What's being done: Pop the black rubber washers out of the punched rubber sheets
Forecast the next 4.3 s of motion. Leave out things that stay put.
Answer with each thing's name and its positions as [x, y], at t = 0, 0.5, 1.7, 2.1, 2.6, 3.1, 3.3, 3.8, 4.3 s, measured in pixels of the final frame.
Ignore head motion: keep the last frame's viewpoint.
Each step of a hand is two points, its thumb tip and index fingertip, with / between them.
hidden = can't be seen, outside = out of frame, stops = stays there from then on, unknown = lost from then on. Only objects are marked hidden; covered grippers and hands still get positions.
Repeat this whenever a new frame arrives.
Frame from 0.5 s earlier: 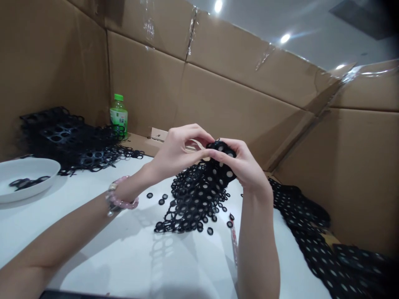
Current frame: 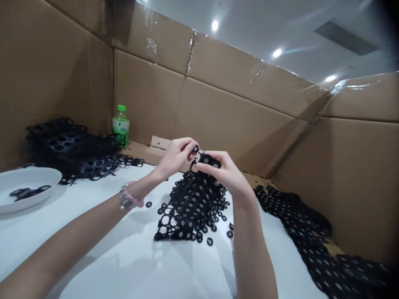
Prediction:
black punched rubber sheet: [193, 195] [199, 200] [208, 182] [203, 177] [238, 162] [252, 192] [243, 188] [225, 186] [232, 166]
black rubber washer: hidden hidden hidden [192, 144] [188, 158] hidden hidden hidden hidden
left hand: [196, 141]/[197, 150] [204, 180]/[201, 184] [206, 146]/[206, 145] [198, 139]/[195, 149] [190, 155]/[185, 163] [200, 189]/[195, 185] [201, 184]/[196, 182] [226, 157]/[223, 158] [190, 145]/[190, 148]
right hand: [198, 166]/[200, 168] [210, 170]/[216, 160] [206, 151]/[207, 155] [202, 150]/[195, 148] [243, 148]/[241, 148] [254, 156]/[259, 158] [244, 154]/[252, 161] [225, 154]/[222, 158] [233, 155]/[233, 155]

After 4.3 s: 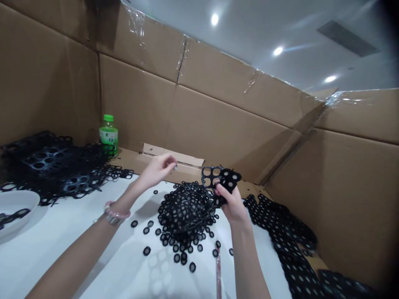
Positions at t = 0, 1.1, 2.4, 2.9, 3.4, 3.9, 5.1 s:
black punched rubber sheet: [215, 195] [197, 214] [209, 198] [206, 206] [201, 201] [201, 201] [202, 212]
left hand: [176, 166]/[176, 168] [202, 196]/[204, 194] [197, 182]/[196, 186] [209, 204]/[207, 207] [203, 190]/[202, 193] [199, 188]/[197, 177] [196, 184]/[199, 185]
right hand: [216, 185]/[217, 182] [204, 189]/[205, 182] [216, 192]/[215, 178] [210, 180]/[208, 183] [205, 185]/[211, 177] [204, 188]/[206, 179] [206, 200]/[202, 186]

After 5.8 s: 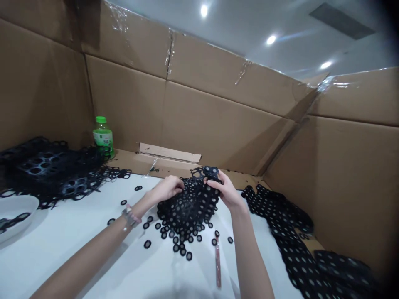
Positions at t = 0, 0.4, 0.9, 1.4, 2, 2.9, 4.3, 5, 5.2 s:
black punched rubber sheet: [201, 198] [197, 194] [194, 196] [193, 204] [201, 212] [201, 188] [201, 184] stops
left hand: [181, 189]/[182, 188] [192, 177]/[190, 186] [194, 182]/[189, 173] [195, 184]/[193, 181] [194, 203]/[195, 191] [196, 191]/[199, 190] stops
right hand: [208, 182]/[208, 172] [203, 179]/[203, 171] [196, 183]/[200, 169] [199, 189]/[195, 173] [200, 193]/[197, 174] [197, 192]/[205, 166] [198, 188]/[205, 171] stops

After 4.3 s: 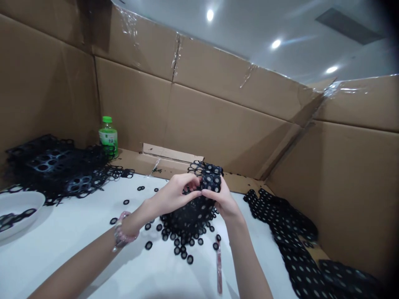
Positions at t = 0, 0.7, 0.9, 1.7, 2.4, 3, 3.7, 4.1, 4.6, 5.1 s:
black punched rubber sheet: [206, 187] [208, 184] [207, 184] [201, 196] [193, 216] [184, 222] [196, 221] [208, 246] [186, 273] [174, 298]
black rubber washer: hidden hidden hidden hidden hidden hidden [190, 176] [177, 174] hidden hidden
left hand: [202, 192]/[200, 189] [202, 193]/[204, 189] [202, 192]/[202, 191] [191, 189]/[189, 194] [198, 197]/[199, 180] [198, 191]/[192, 185] [193, 173]/[192, 178] [178, 172]/[179, 175] [185, 232]/[186, 226] [170, 269]/[170, 270]
right hand: [203, 191]/[209, 173] [203, 191]/[211, 172] [203, 193]/[210, 174] [210, 185]/[208, 170] [201, 213]/[195, 205] [200, 207]/[194, 201] [200, 188]/[195, 189] [212, 201]/[209, 197] [198, 230]/[198, 219] [172, 273]/[190, 230]

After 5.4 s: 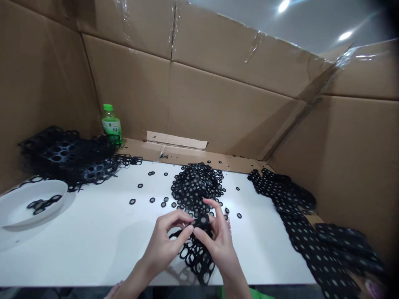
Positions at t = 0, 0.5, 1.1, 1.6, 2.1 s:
black punched rubber sheet: [198, 248] [193, 238] [198, 244] [202, 233] [211, 233]
left hand: [190, 223]/[191, 220] [193, 215]/[194, 222] [201, 234]/[192, 247] [202, 184]/[195, 192] [210, 231]/[200, 244]
right hand: [196, 227]/[206, 201] [212, 226]/[202, 221] [198, 235]/[200, 221] [225, 226]/[223, 222] [216, 238]/[215, 225]

